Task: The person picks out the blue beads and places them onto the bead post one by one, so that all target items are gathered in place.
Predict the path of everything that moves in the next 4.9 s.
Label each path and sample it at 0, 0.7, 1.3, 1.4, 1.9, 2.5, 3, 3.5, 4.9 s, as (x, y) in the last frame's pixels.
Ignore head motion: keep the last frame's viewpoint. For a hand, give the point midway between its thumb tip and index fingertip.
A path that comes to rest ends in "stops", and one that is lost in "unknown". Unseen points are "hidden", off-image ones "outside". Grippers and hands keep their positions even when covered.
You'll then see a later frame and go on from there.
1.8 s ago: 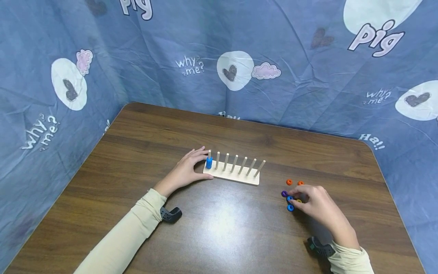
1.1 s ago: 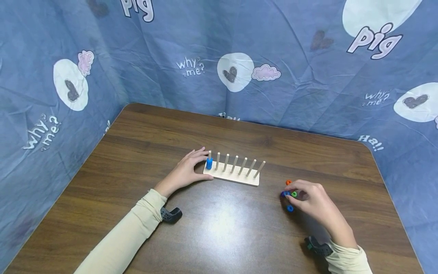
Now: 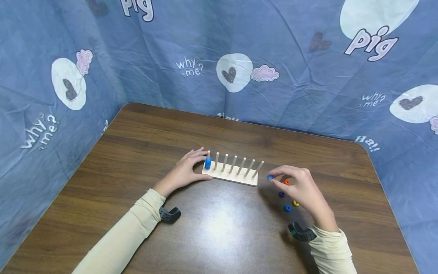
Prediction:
blue bead: (270, 178) (254, 167) (241, 159) (238, 158) (226, 156) (213, 153) (209, 151) (208, 152) (208, 159)
right hand: (263, 178) (248, 168) (234, 160) (231, 160) (220, 156) (206, 153) stops

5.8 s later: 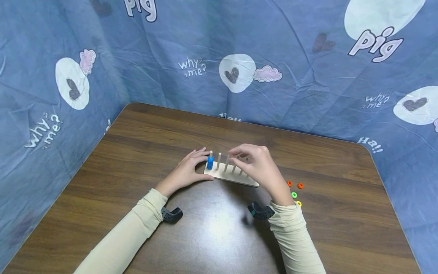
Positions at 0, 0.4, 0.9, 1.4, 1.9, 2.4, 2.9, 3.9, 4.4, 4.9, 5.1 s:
blue bead: (290, 210) (290, 210) (290, 210) (290, 210) (290, 210) (290, 210) (289, 209) (285, 206) (280, 202) (273, 198) (268, 192)
right hand: (223, 157) (232, 159) (248, 162) (259, 167) (270, 174) (280, 191) (279, 207) (277, 205) (271, 201) (264, 197) (260, 192)

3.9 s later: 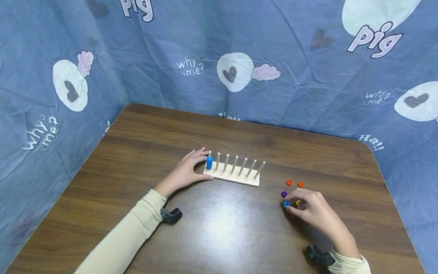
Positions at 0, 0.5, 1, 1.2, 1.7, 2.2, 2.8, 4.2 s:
blue bead: (286, 204) (280, 200) (273, 196) (268, 190) (248, 173) (228, 160) (215, 152) (207, 157)
right hand: (278, 204) (272, 200) (265, 195) (260, 190) (240, 173) (221, 161) (207, 151) (202, 150)

